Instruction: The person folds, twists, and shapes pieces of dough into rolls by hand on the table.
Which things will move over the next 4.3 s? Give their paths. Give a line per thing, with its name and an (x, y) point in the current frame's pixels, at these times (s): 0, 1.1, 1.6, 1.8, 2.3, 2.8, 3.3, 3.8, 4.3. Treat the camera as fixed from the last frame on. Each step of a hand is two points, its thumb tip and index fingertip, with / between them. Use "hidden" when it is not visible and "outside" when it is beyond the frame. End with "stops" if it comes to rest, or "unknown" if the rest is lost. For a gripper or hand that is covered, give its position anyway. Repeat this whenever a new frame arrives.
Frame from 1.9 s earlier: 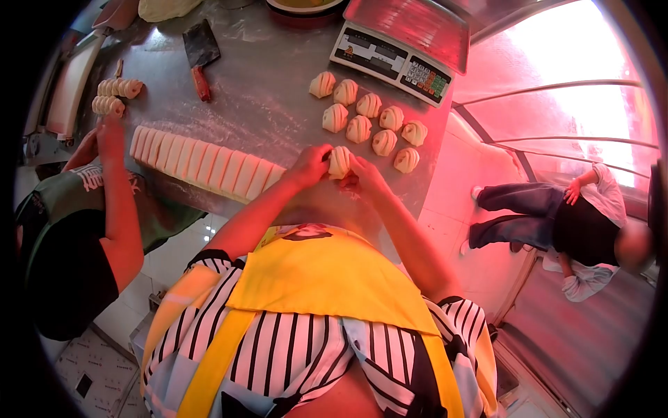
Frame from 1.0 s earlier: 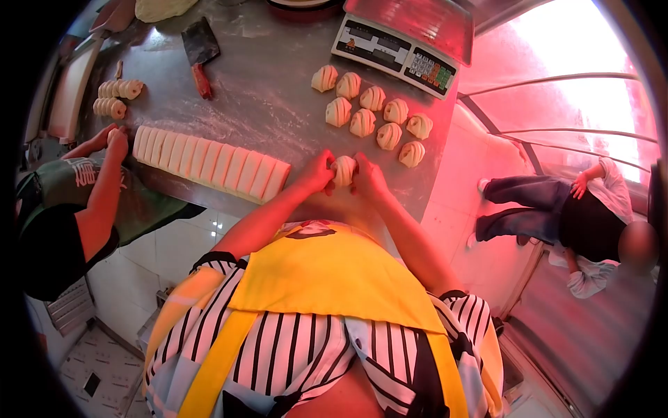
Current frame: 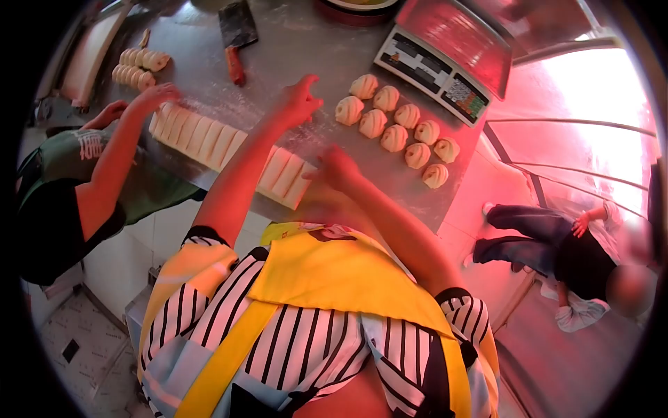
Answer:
pale dough piece: (300, 185) (384, 192) (388, 182) (385, 182) (391, 181) (390, 182) (385, 175) (383, 184) (392, 183)
left hand: (319, 105)/(316, 84) (343, 167)/(356, 175) (364, 162)/(372, 160) (371, 170)/(370, 158) (376, 179)/(382, 162) (374, 175)/(385, 165) (379, 163)/(381, 160) (377, 168)/(379, 159) (373, 189)/(380, 184)
right hand: (313, 171)/(323, 161) (400, 200)/(398, 187) (396, 186)/(398, 180) (389, 185)/(389, 176) (387, 172)/(384, 171) (387, 171)/(382, 169) (382, 172)/(387, 160) (384, 186)/(382, 179) (395, 166)/(397, 165)

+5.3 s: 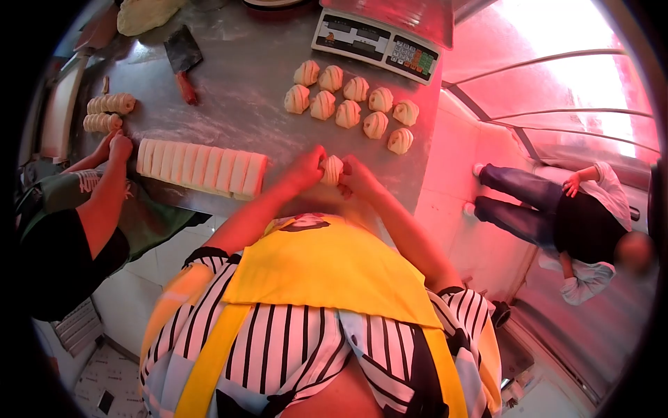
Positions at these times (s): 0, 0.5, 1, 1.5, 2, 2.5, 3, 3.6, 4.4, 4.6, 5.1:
pale dough piece: (332, 170) (331, 165) (330, 166) (386, 175) stops
pale dough piece: (255, 176) (255, 176) (255, 176) (255, 176) (253, 178) (293, 173) (332, 179) (328, 186) (326, 184) (317, 183) (331, 183)
pale dough piece: (239, 173) (239, 173) (239, 173) (239, 173) (239, 173) (245, 168) (252, 165) stops
left hand: (322, 164)/(322, 154) (322, 167)/(322, 158) (320, 166)/(320, 160) (379, 173)/(373, 160) (286, 205)/(288, 202) (293, 184)/(295, 166) (295, 186)/(301, 189) (317, 186)/(320, 171) (315, 181)/(314, 173) (310, 172)/(309, 164) (322, 187)/(325, 175)
right hand: (340, 176)/(339, 168) (342, 165)/(344, 165) (345, 165)/(348, 161) (396, 174)/(399, 171) (257, 171)/(261, 149) (310, 181)/(307, 168) (339, 186)/(342, 178) (328, 200)/(330, 182) (341, 194)/(341, 176) (325, 211)/(317, 194) (335, 164)/(328, 171)

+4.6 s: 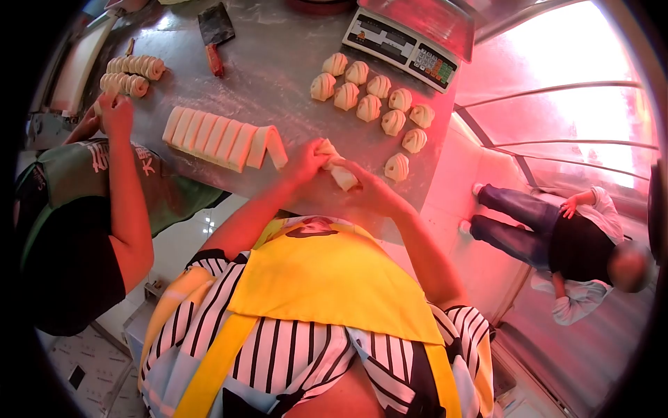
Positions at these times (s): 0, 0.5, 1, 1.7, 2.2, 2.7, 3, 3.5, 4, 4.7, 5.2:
pale dough piece: (336, 165) (349, 167) (342, 165) (338, 174) (337, 172) (380, 153) stops
pale dough piece: (267, 144) (267, 144) (267, 144) (267, 144) (267, 144) (267, 144) (267, 144) (268, 145) (279, 153) (311, 157) (318, 151)
left hand: (329, 155)/(328, 148) (340, 169)/(344, 159) (335, 164)/(335, 155) (324, 170)/(328, 159) (325, 171)/(326, 163) (370, 152)/(372, 143) (295, 147)/(289, 129) (256, 159)/(253, 155) (279, 159)/(269, 150) (301, 162)/(302, 146) (311, 149)/(314, 142)
right hand: (344, 190)/(338, 172) (356, 149)/(347, 155) (353, 159)/(346, 166) (346, 178)/(346, 169) (350, 172)/(353, 165) (394, 177)/(408, 156) (345, 165)/(351, 144) (275, 167)/(281, 155) (277, 145)/(272, 132) (317, 168)/(313, 142) (326, 161)/(325, 148)

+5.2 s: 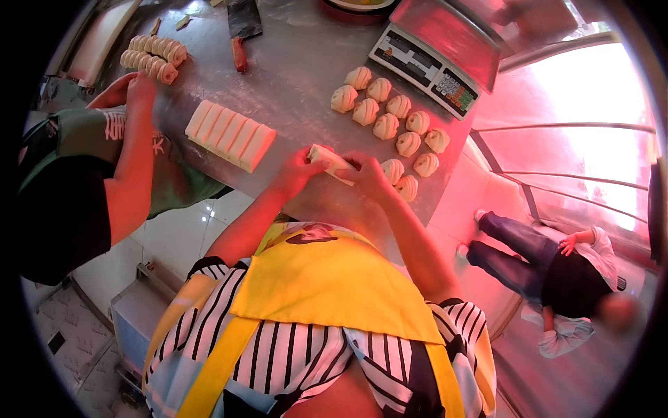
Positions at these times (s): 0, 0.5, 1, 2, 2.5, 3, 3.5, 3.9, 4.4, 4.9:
pale dough piece: (332, 164) (340, 170) (343, 171) (341, 177) (344, 177) (343, 178) (358, 164) (369, 150) stops
pale dough piece: (258, 148) (258, 148) (258, 148) (258, 148) (258, 148) (258, 148) (258, 148) (258, 148) (249, 163) (300, 164)
left hand: (326, 161)/(329, 154) (334, 165)/(338, 168) (336, 170)/(339, 161) (335, 181)/(336, 173) (337, 180)/(337, 171) (334, 177)/(331, 172) (348, 160)/(346, 155) (334, 160)/(334, 148) (285, 166)/(290, 156) (301, 152)/(319, 153)
right hand: (338, 175)/(339, 161) (353, 184)/(355, 166) (354, 186)/(351, 170) (347, 185)/(348, 183) (356, 181)/(355, 176) (352, 182)/(356, 178) (370, 181)/(375, 171) (353, 156)/(356, 149) (248, 160)/(256, 143) (334, 167)/(333, 143)

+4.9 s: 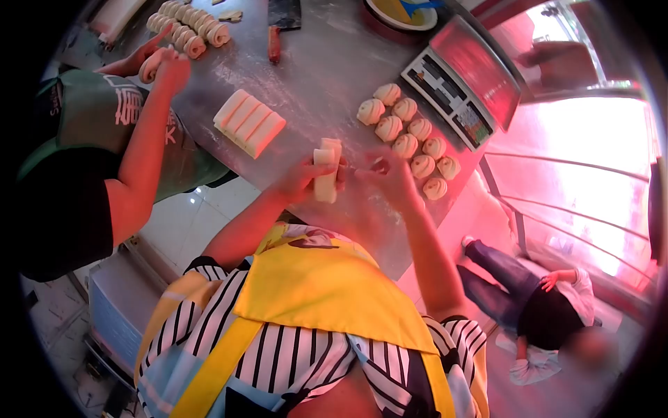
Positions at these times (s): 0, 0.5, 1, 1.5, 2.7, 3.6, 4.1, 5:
pale dough piece: (327, 171) (305, 218) (314, 145) (375, 169) (370, 203) (362, 207) (356, 187) (365, 147)
small dough scrap: hidden (340, 195) (347, 14) stops
left hand: (332, 160)/(346, 164) (330, 210)/(324, 224) (308, 127)/(319, 123) (369, 156)/(370, 162) (361, 200)/(365, 194) (351, 205)/(354, 196) (346, 177)/(348, 171) (297, 157)/(304, 149)
right hand: (358, 179)/(360, 156) (343, 184)/(340, 176) (335, 136)/(329, 125) (387, 183)/(389, 164) (387, 197)/(371, 205) (368, 212)/(372, 207) (373, 207)/(372, 199) (265, 132)/(277, 120)

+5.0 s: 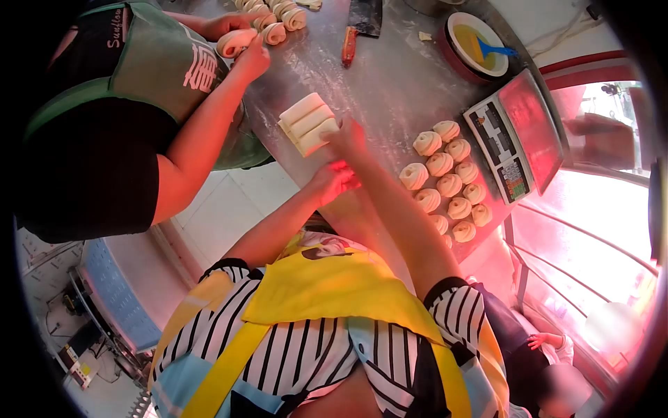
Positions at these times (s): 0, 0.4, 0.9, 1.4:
pale dough piece: (318, 137) (390, 194) (390, 230) (361, 235)
left hand: (349, 169)/(357, 162) (382, 196)/(394, 182) (411, 208)/(410, 231) (380, 233)/(381, 237)
right hand: (323, 134)/(336, 125) (393, 207)/(391, 198) (415, 235)/(415, 210) (431, 155)/(430, 156)

